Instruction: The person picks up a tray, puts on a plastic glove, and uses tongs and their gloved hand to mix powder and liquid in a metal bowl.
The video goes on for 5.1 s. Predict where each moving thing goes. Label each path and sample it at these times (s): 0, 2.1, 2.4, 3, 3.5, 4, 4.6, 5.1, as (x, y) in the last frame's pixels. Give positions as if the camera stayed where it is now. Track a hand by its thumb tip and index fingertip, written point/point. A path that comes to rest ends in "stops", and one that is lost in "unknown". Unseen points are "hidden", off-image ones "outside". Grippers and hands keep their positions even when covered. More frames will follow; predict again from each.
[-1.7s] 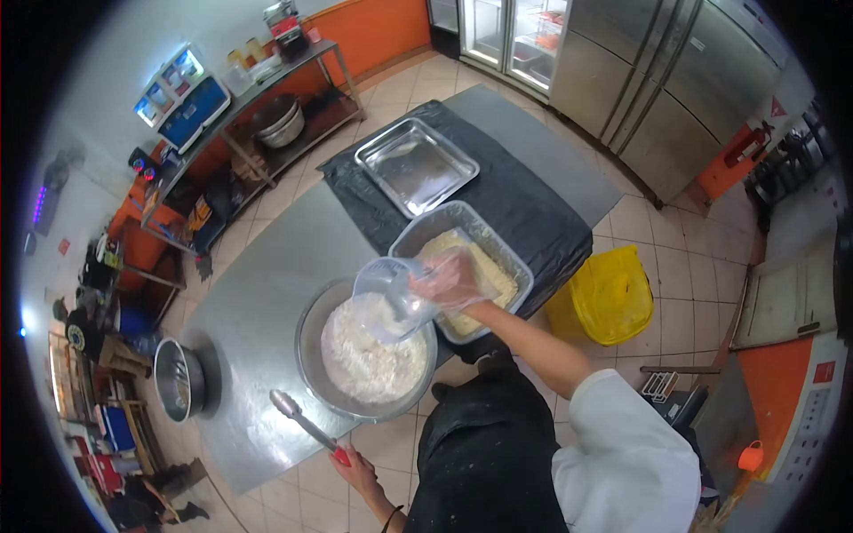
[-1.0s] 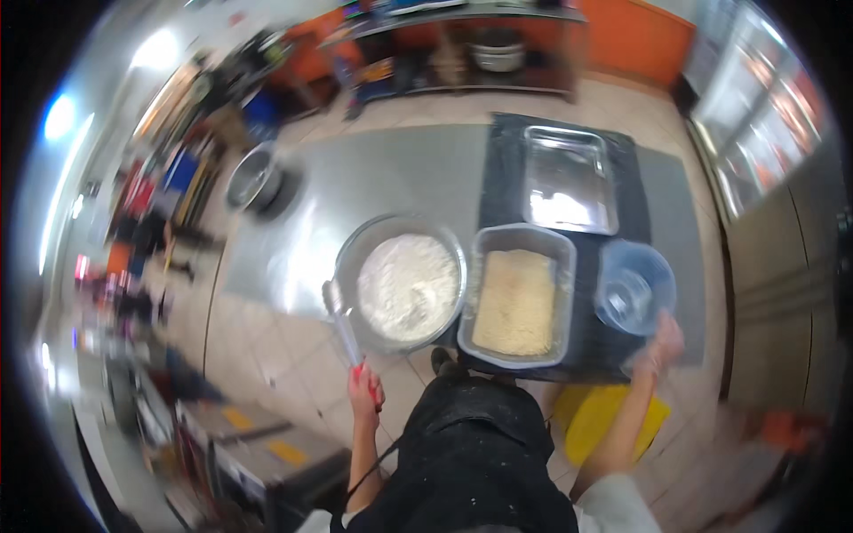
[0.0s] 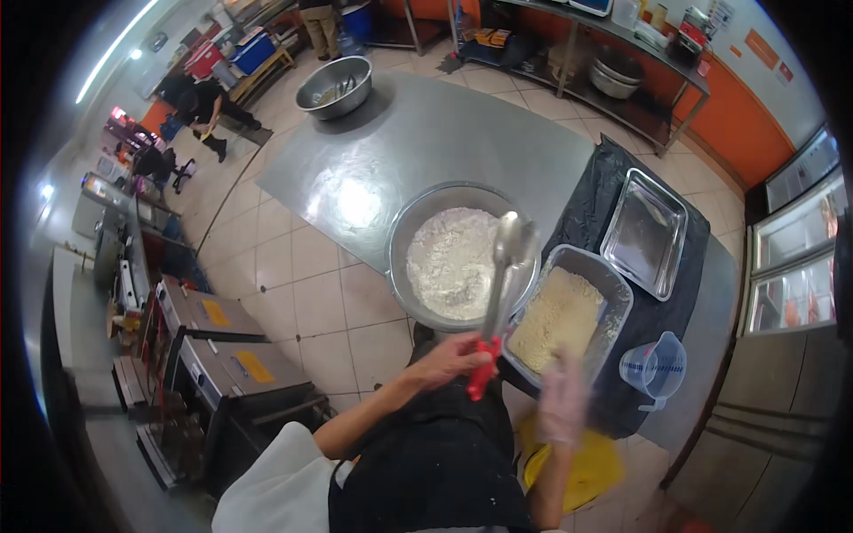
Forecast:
metal tongs with red handles: (500, 301) (443, 286) (480, 264) (472, 288) (466, 310) (455, 284) (462, 290) (448, 279)
large metal bowl of flour batter: (462, 257) (465, 261) (463, 260) (473, 262) (480, 262) (467, 259) stops
left hand: (491, 358)/(504, 335) (408, 241)/(406, 214) (409, 245)/(403, 217) (424, 245)/(419, 218) (425, 249)/(420, 224) (411, 246)/(409, 220) stops
right hand: (564, 366)/(569, 351) (451, 305)/(458, 304) (478, 288)/(484, 289) (538, 307)/(543, 306) (474, 322)/(486, 326) (467, 306)/(473, 306) (472, 308)/(481, 309) (457, 300)/(467, 305)

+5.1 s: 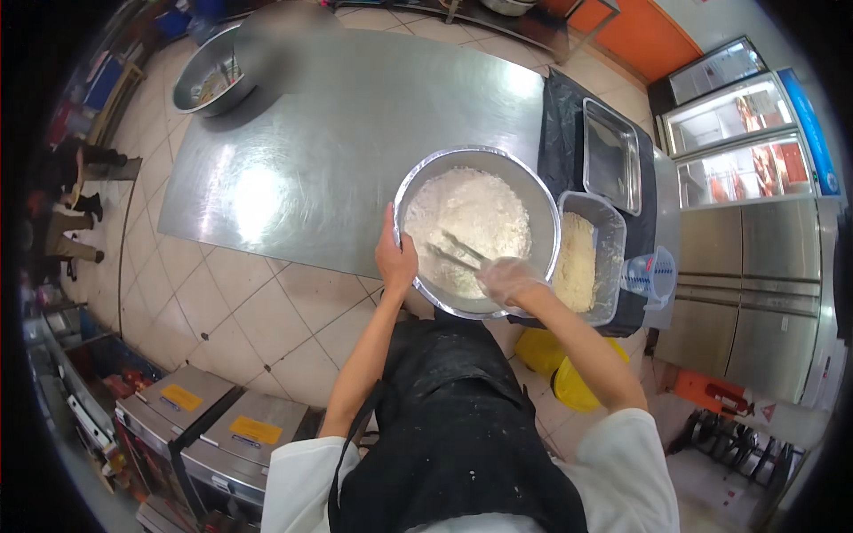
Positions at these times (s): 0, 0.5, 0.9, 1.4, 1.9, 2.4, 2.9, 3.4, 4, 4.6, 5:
metal tongs with red handles: (467, 259) (523, 250) (507, 272) (523, 258) (504, 235) (497, 232) (492, 240) (509, 249) (519, 255) (512, 243) (482, 273)
right hand: (489, 279)/(495, 279) (540, 277)/(542, 279) (519, 295)/(522, 297) (526, 284)/(527, 285) (509, 263)/(510, 265) (499, 260)/(501, 260) (498, 272)/(498, 276) (519, 275)/(520, 277) (531, 286)/(532, 288) (513, 270)/(513, 268) (502, 298)/(503, 300)

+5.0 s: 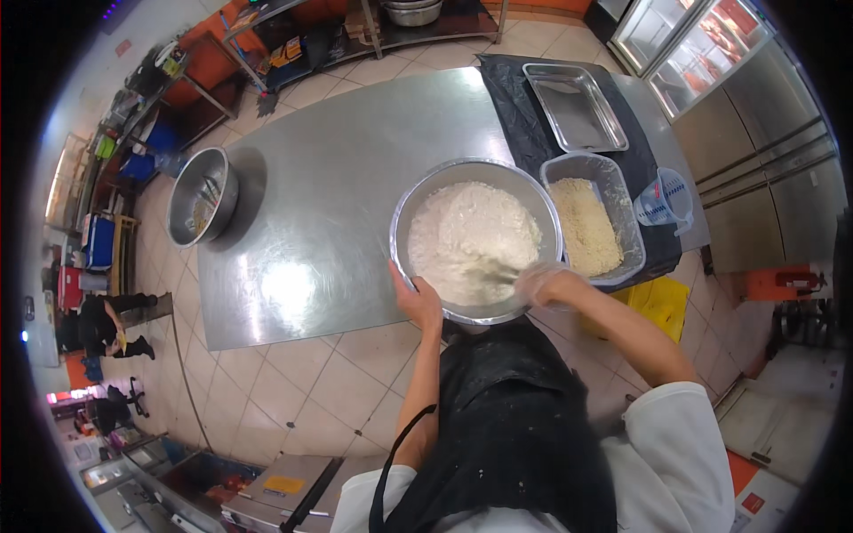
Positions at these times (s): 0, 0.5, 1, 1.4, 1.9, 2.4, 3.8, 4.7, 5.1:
metal tongs with red handles: (501, 274) (459, 270) (507, 242) (533, 265) (506, 278) (514, 235) (490, 254) (522, 265) (518, 261)
right hand: (529, 290)/(532, 290) (488, 289)/(492, 289) (526, 272)/(526, 270) (556, 277)/(561, 277) (537, 297)/(537, 297) (530, 264)/(529, 264) (511, 275)/(516, 275) (545, 287)/(551, 287) (534, 283)/(539, 282)

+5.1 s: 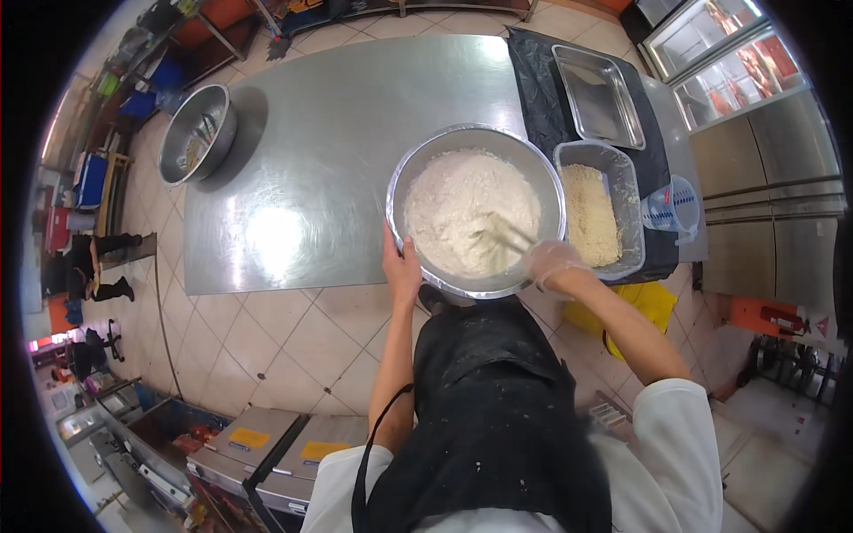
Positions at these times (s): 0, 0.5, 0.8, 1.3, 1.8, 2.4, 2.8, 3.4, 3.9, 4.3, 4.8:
metal tongs with red handles: (514, 239) (498, 211) (491, 231) (485, 211) (473, 229) (500, 214) (480, 213) (482, 245) (511, 224) (515, 222) (503, 234)
right hand: (529, 264)/(533, 264) (514, 242)/(515, 244) (511, 255)/(513, 254) (504, 241)/(505, 240) (502, 256)/(505, 257) (513, 244)/(517, 247) (500, 245)/(503, 246) (505, 264)/(509, 263) (530, 255)/(533, 256) (534, 260)/(535, 260) (533, 261)/(533, 263)

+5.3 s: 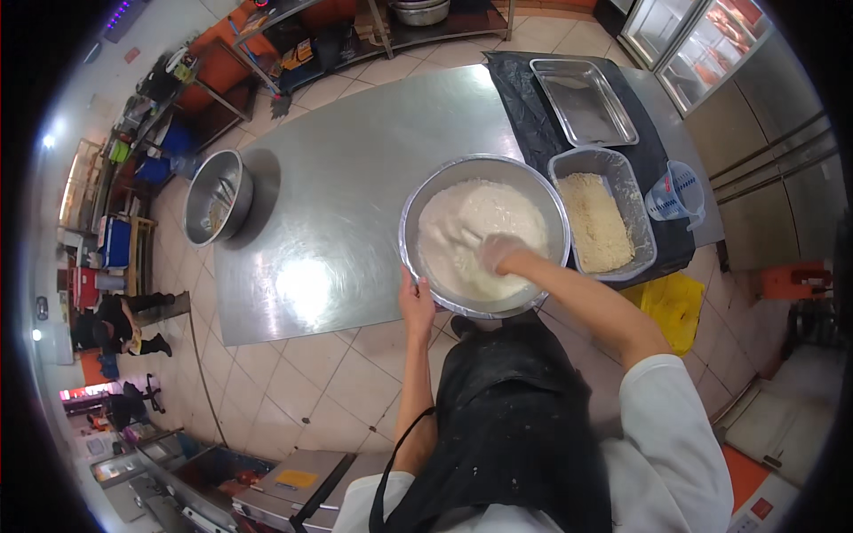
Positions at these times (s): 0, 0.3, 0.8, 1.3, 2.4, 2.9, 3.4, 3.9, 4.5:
metal tongs with red handles: (468, 240) (505, 236) (495, 236) (494, 264) (484, 280) (520, 265) (511, 235) (510, 223) (500, 257)
right hand: (495, 258)/(498, 260) (525, 262)/(527, 263) (521, 266)/(523, 265) (523, 282)/(527, 283) (516, 297)/(520, 296) (542, 284)/(546, 288) (534, 258)/(538, 258) (533, 250)/(537, 251) (525, 265)/(529, 266)

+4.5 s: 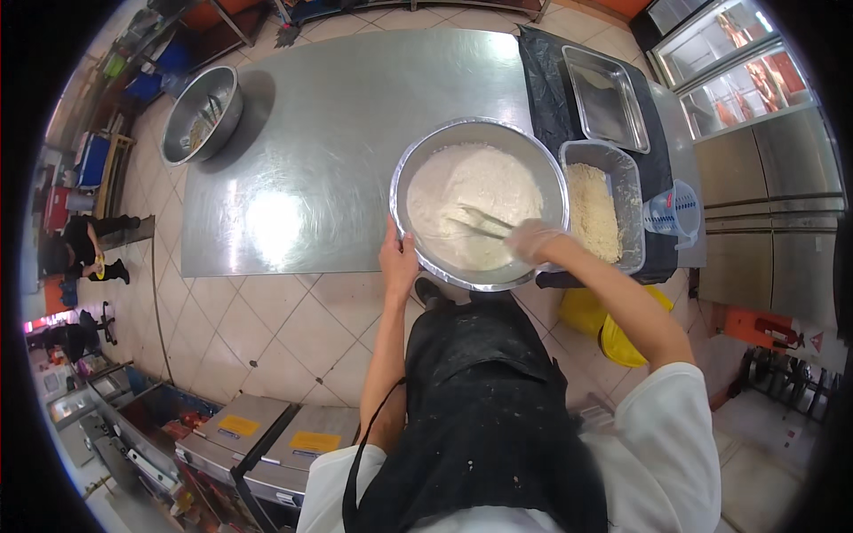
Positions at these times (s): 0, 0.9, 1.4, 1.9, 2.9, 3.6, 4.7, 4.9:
metal tongs with red handles: (489, 227) (527, 249) (521, 211) (510, 206) (480, 242) (472, 226) (509, 265) (462, 230)
right hand: (514, 240)/(517, 243) (560, 269)/(563, 270) (538, 248)/(542, 248) (524, 240)/(528, 243) (512, 260)/(515, 259) (495, 250)/(501, 252) (542, 282)/(544, 282) (490, 248)/(494, 253)

